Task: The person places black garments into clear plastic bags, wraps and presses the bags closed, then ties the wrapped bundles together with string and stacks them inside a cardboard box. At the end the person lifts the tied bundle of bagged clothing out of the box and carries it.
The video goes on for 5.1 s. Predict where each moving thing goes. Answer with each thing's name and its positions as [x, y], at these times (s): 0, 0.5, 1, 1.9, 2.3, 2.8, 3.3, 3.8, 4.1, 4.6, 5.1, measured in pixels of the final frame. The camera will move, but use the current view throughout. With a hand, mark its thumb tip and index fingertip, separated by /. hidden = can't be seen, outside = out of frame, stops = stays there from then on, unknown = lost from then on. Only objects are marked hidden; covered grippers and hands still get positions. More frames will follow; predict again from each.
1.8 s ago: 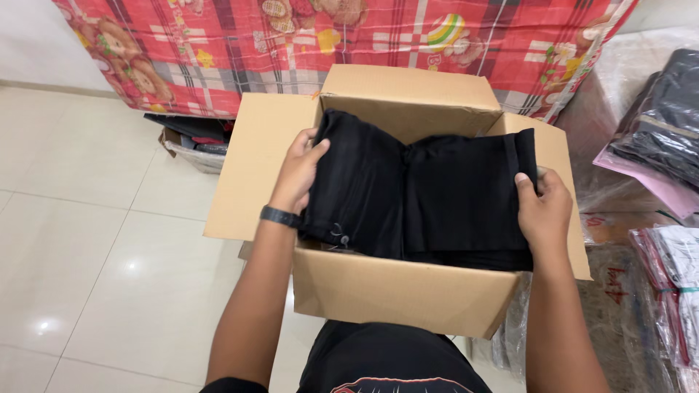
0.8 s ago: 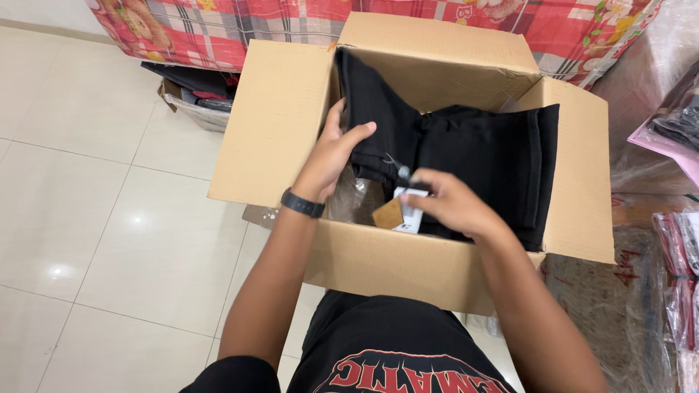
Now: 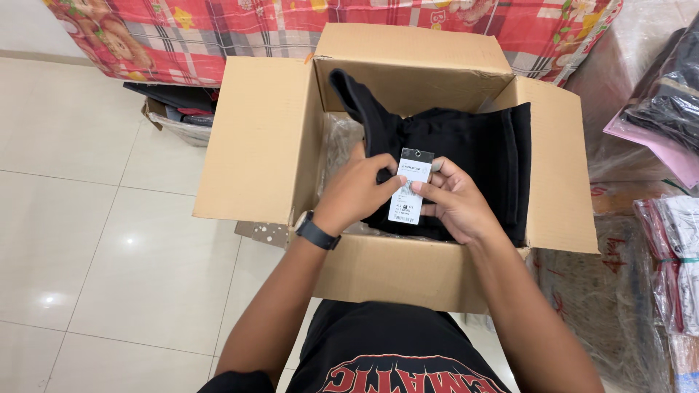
folded black trousers with tags: [442, 158] [434, 168] [429, 166] [430, 166] [424, 166] [379, 136] [410, 154] [438, 162] [441, 173] [444, 166] [450, 167]
left hand: [403, 180]/[393, 173] [393, 166]/[380, 167] [388, 169]/[373, 170] [380, 183]/[368, 180] [387, 184]/[378, 173] [382, 159]/[342, 173] [424, 186]/[403, 173] [433, 205]/[431, 184] [401, 194]/[415, 178] [410, 179]/[417, 161] [497, 216]/[493, 168]
right hand: [417, 184]/[418, 172] [517, 184]/[536, 173] [492, 189]/[516, 166] [494, 177]/[511, 144] [467, 192]/[474, 161] [369, 205]/[385, 161] [431, 189]/[432, 165] [461, 199]/[499, 147] [476, 199]/[473, 171] [459, 208]/[457, 197] [566, 223]/[579, 185]

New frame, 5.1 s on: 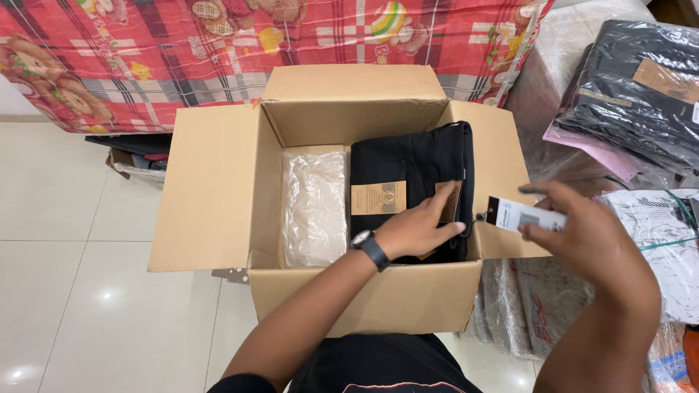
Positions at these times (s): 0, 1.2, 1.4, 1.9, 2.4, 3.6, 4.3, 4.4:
folded black trousers with tags: [410, 188] [406, 204] [402, 200] [370, 150] [443, 133] [473, 190] stops
left hand: [460, 229]/[451, 184] [370, 206]/[362, 206] [367, 198]/[365, 194] [343, 159]/[363, 129] [307, 20]/[368, 20] [423, 181]/[420, 189] [406, 279]/[441, 243] [415, 274]/[441, 240]
right hand: [520, 229]/[526, 192] [411, 177]/[420, 156] [410, 171]/[421, 149] [418, 146]/[410, 89] [532, 144]/[543, 72] [519, 186]/[511, 173] [517, 191]/[501, 181] [515, 191]/[497, 185]

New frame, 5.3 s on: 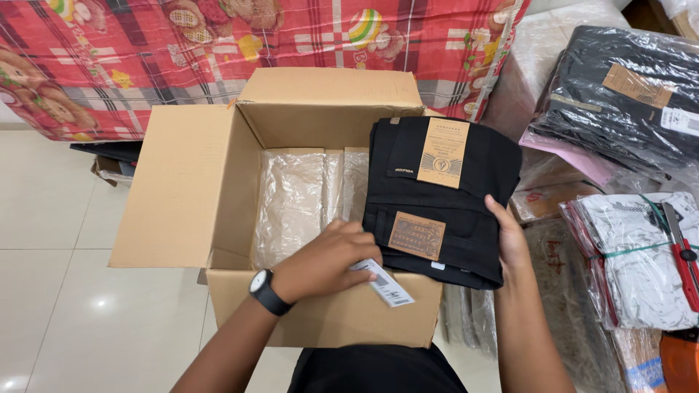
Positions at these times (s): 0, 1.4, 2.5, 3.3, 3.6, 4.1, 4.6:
folded black trousers with tags: [439, 199] [438, 201] [452, 115] [489, 188] [551, 205] [552, 219] [535, 215]
clear plastic bag: [315, 202] [315, 202] [315, 202] [315, 202] [343, 207] [349, 205] [340, 210]
left hand: [371, 281]/[375, 267] [403, 206]/[374, 174] [416, 193]/[429, 120] [433, 190]/[444, 193] [430, 185]/[412, 189] [420, 201]/[404, 187] [365, 172]/[355, 158]
right hand: [486, 198]/[477, 181] [477, 200]/[493, 180] [441, 150]/[452, 138] [504, 182]/[471, 173] [582, 203]/[542, 178] [589, 226]/[549, 195] [568, 220]/[530, 189]

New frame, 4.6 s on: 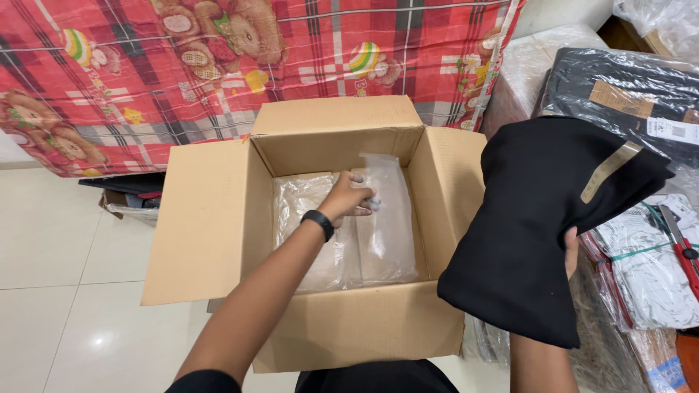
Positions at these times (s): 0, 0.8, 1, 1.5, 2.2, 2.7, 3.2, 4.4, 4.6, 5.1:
folded black trousers with tags: [541, 224] [516, 218] [516, 218] [484, 193] [520, 189] [513, 202] [521, 192] [500, 211] [490, 217] [450, 210]
clear plastic bag: [349, 229] [341, 225] [341, 223] [338, 218] [353, 215] [346, 213] [352, 214] [345, 205] [349, 211] [366, 216]
left hand: [372, 191]/[360, 179] [392, 205]/[361, 188] [411, 221]/[380, 190] [415, 231]/[409, 207] [379, 224]/[373, 193] [423, 243]/[419, 202] [374, 224]/[370, 186] [399, 224]/[410, 168] [421, 225]/[442, 171] [474, 244]/[500, 202]
right hand: [573, 227]/[532, 199] [556, 221]/[512, 201] [553, 221]/[509, 200] [521, 195]/[477, 173] [552, 193]/[520, 165] [528, 195]/[490, 172] [557, 195]/[518, 168] [491, 230]/[482, 204] [472, 246]/[462, 209] [475, 248]/[473, 227]

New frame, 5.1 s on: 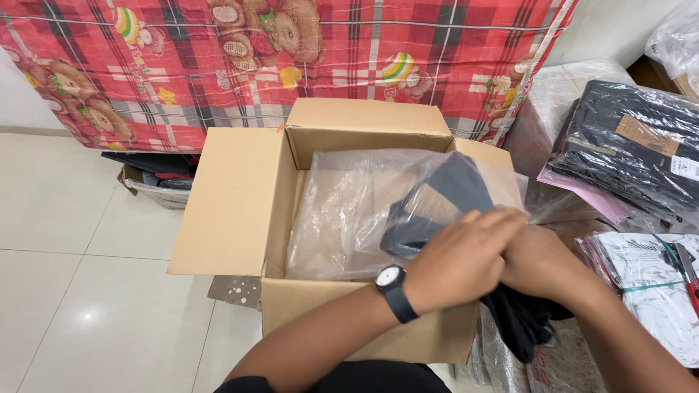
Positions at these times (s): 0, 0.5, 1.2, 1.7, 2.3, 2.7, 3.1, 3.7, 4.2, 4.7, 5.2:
folded black trousers with tags: [464, 224] [440, 203] [437, 194] [450, 179] [467, 153] [434, 171] [437, 172] [426, 149] [433, 145] [413, 172] [410, 194]
clear plastic bag: [393, 213] [385, 180] [430, 156] [470, 188] [487, 196] [456, 208] [458, 216] [447, 204] [455, 200] [442, 213] [429, 232]
left hand: [491, 256]/[521, 218] [543, 280]/[558, 267] [515, 319]/[519, 314] [491, 360]/[507, 336] [441, 296]/[412, 225] [389, 172]/[407, 160] [384, 186]/[372, 162] [492, 284]/[510, 283] [340, 143]/[355, 133] [369, 168]/[409, 163] [372, 181]/[409, 176]
right hand: [486, 263]/[486, 243] [492, 218]/[472, 195] [454, 187]/[452, 166] [477, 174]/[471, 167] [490, 145]/[487, 141] [441, 162]/[443, 150] [426, 175]/[434, 161] [414, 174]/[434, 149] [420, 167]/[446, 135] [439, 156]/[449, 122] [411, 221]/[419, 189]

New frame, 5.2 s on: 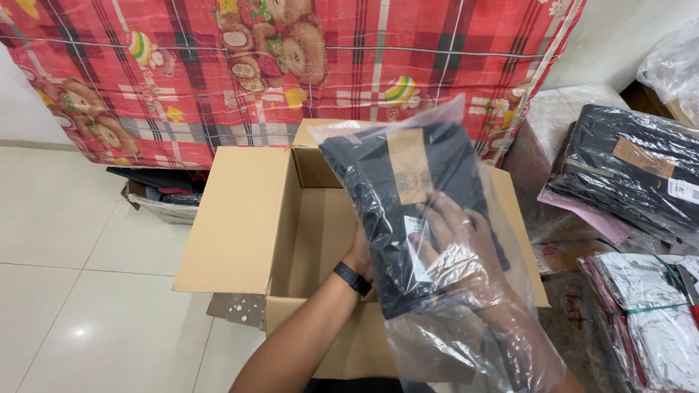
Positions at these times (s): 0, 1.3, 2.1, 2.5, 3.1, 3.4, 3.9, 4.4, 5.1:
folded black trousers with tags: [413, 213] [383, 226] [378, 230] [376, 225] [377, 223] [375, 224] [386, 230] [389, 228] [392, 225]
clear plastic bag: [431, 251] [425, 242] [392, 197] [390, 183] [384, 181] [382, 178] [393, 189] [393, 176] [389, 178]
left hand: [375, 200]/[411, 196] [340, 216]/[403, 217] [332, 176]/[334, 178] [315, 155]/[316, 155] [325, 202]/[294, 155] [338, 216]/[328, 193] [343, 221]/[339, 199] [348, 214]/[341, 192] [355, 211]/[347, 187]
right hand: [414, 240]/[422, 208] [407, 249]/[397, 210] [464, 218]/[467, 215] [512, 175]/[526, 161] [437, 210]/[440, 192] [454, 188]/[456, 187] [577, 157]/[570, 166] [493, 108]/[497, 107] [357, 90]/[380, 88]

